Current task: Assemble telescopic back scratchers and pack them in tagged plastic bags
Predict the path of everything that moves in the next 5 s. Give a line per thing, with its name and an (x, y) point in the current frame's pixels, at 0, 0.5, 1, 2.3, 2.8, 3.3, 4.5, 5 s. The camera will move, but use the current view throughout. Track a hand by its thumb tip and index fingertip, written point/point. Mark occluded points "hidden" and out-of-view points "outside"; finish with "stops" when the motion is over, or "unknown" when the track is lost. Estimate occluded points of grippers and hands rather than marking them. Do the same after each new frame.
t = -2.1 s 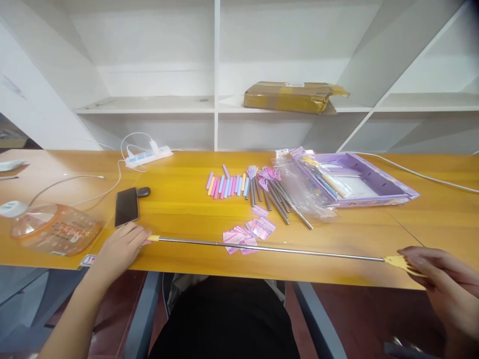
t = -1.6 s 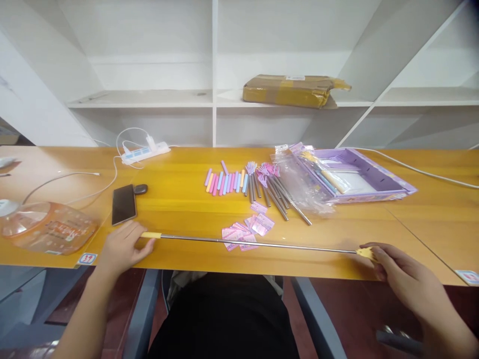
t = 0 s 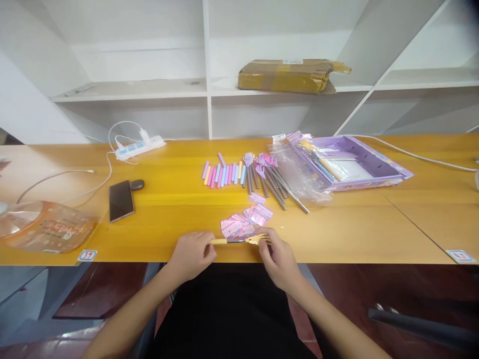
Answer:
yellow telescopic back scratcher: (236, 240) (236, 239) (237, 239) (242, 224) (244, 221) (247, 221) (242, 225) (242, 222)
left hand: (207, 245)/(207, 251) (220, 245)/(209, 247) (217, 243)/(208, 247) (155, 225)/(145, 233) (151, 224)/(148, 222) (193, 229)/(189, 232) (221, 235)/(217, 245) (221, 234)/(217, 243)
right hand: (260, 239)/(254, 235) (257, 237)/(253, 233) (262, 236)/(256, 233) (344, 218)/(336, 215) (349, 216)/(343, 214) unknown

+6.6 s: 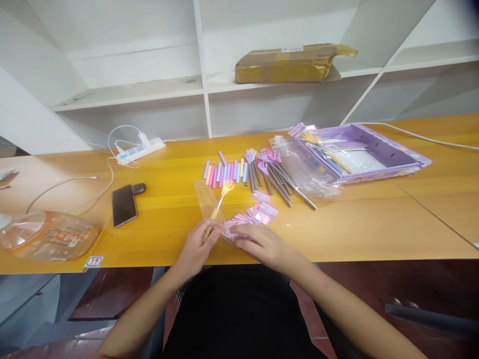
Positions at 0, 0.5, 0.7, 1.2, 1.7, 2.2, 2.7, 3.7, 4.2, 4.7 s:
yellow telescopic back scratcher: (219, 206) (257, 225) (259, 224) (277, 217) (249, 263) (249, 260) (252, 247) (248, 220) (242, 225) (239, 233)
clear plastic bag: (210, 209) (239, 215) (238, 209) (209, 207) (222, 223) (221, 224) (220, 217) (155, 233) (153, 227) (165, 230)
left hand: (219, 228)/(223, 230) (233, 255)/(236, 262) (234, 256)/(238, 260) (214, 246)/(209, 244) (232, 257)/(226, 255) (219, 251)/(213, 254) (209, 247)/(205, 248) (205, 221)/(208, 219) (205, 221)/(204, 219) (220, 235)/(220, 233)
right hand: (236, 240)/(230, 240) (244, 233)/(238, 233) (253, 229)/(247, 234) (276, 223)/(262, 229) (238, 258)/(228, 248) (241, 246)/(240, 251) (246, 233)/(250, 240) (246, 223)/(247, 222) (243, 227)/(236, 220) (240, 234)/(233, 230)

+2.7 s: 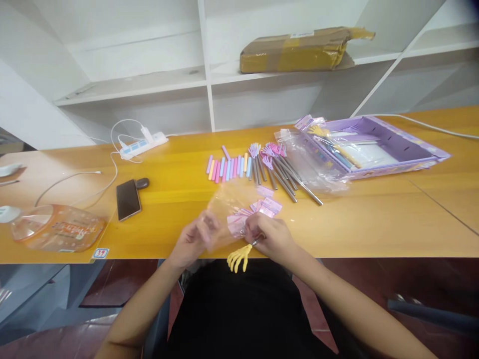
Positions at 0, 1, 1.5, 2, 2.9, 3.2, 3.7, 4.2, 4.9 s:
yellow telescopic back scratcher: (255, 241) (252, 215) (245, 220) (241, 228) (200, 217) (198, 220) (205, 214) (208, 202) (199, 202)
clear plastic bag: (223, 211) (158, 226) (156, 220) (168, 224) (157, 210) (178, 211) (191, 197) (203, 195) (199, 207)
left hand: (212, 241)/(207, 242) (208, 216)/(211, 213) (208, 216)/(207, 213) (223, 229)/(223, 227) (199, 212)/(207, 214) (217, 222)/(223, 224) (232, 234)/(238, 240) (236, 239)/(241, 240) (217, 222)/(219, 214)
right hand: (249, 228)/(253, 235) (249, 218)/(251, 217) (246, 222)/(239, 215) (243, 228)/(236, 225) (242, 230)/(231, 222) (241, 237)/(235, 234) (235, 248)/(229, 228) (235, 243)/(232, 225) (239, 244)/(234, 242)

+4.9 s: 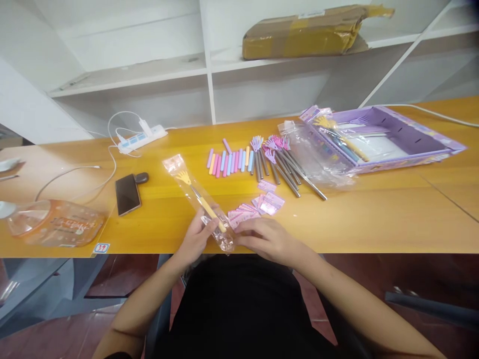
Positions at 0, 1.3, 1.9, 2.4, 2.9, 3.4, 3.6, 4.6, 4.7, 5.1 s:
yellow telescopic back scratcher: (199, 197) (210, 210) (210, 213) (210, 220) (220, 207) (227, 230) (228, 234) (229, 246) (230, 246) (235, 245)
clear plastic bag: (199, 202) (203, 204) (202, 204) (198, 211) (213, 197) (227, 234) (229, 241) (230, 244) (231, 244) (236, 246)
pink paper tag: hidden hidden hidden hidden hidden hidden hidden (259, 204) (249, 216) (257, 205)
left hand: (218, 218)/(219, 210) (230, 232)/(227, 226) (239, 243)/(236, 237) (238, 243)/(242, 242) (234, 237)/(233, 237) (224, 224)/(222, 220) (228, 228)/(221, 223) (232, 242)/(226, 237) (232, 237)/(229, 232) (237, 230)/(235, 223)
right hand: (240, 240)/(235, 238) (242, 238)/(243, 243) (241, 235)/(246, 239) (237, 249)/(244, 244) (239, 238)/(243, 240) (237, 260)/(243, 259) (244, 232)/(245, 236) (263, 211)/(262, 213) (257, 219)/(254, 220) (246, 198)/(247, 201)

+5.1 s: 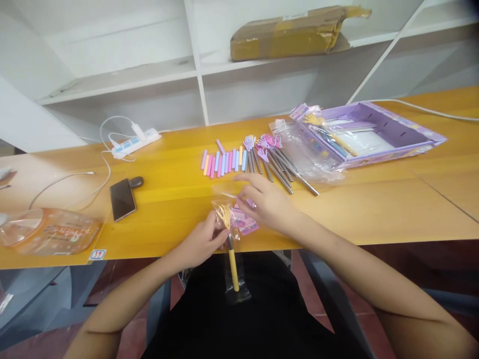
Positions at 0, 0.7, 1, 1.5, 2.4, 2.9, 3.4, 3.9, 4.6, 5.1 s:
pink paper tag: (250, 203) (229, 176) (228, 182) (232, 176) (238, 168) (229, 177) (230, 175) (224, 183) (223, 185) (221, 189)
left hand: (232, 229)/(229, 222) (221, 179)/(218, 184) (221, 186)/(219, 188) (218, 182)/(214, 185) (215, 179)/(213, 183) stops
right hand: (239, 198)/(240, 201) (233, 179)/(241, 183) (233, 182)/(240, 189) (236, 179)/(244, 186) (242, 175)/(237, 170) (237, 180)/(224, 167) (237, 179)/(230, 176) (233, 184)/(221, 175) (237, 184)/(222, 181) (237, 190)/(219, 186)

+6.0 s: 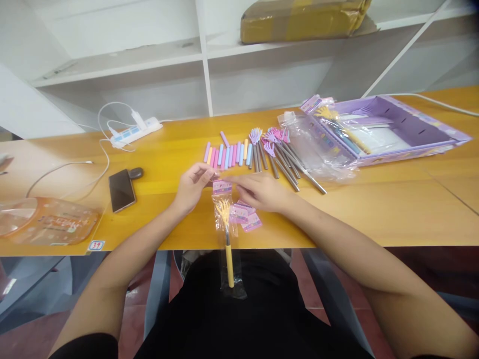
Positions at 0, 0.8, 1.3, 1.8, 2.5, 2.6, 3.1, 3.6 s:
yellow telescopic back scratcher: (228, 239) (228, 242) (229, 241) (229, 243) (229, 242) (228, 242) (228, 243) (236, 203)
clear plastic bag: (228, 238) (228, 240) (229, 240) (229, 242) (229, 241) (229, 241) (229, 240) (230, 197)
pink paper tag: (222, 186) (226, 190) (229, 189) (227, 193) (229, 190) (229, 189) (228, 188) (194, 161)
left hand: (213, 171)/(213, 175) (220, 175)/(218, 179) (219, 176)/(224, 184) (224, 183)/(226, 192) (230, 195)/(226, 194) (229, 194)/(224, 195) (234, 208)/(235, 191) (212, 169)/(206, 166)
right hand: (240, 187)/(223, 181) (239, 183)/(230, 171) (239, 185)/(234, 186) (236, 205)/(229, 193) (231, 195)/(232, 191) (231, 195)/(232, 190) (235, 195)/(233, 190) (230, 199)/(234, 197)

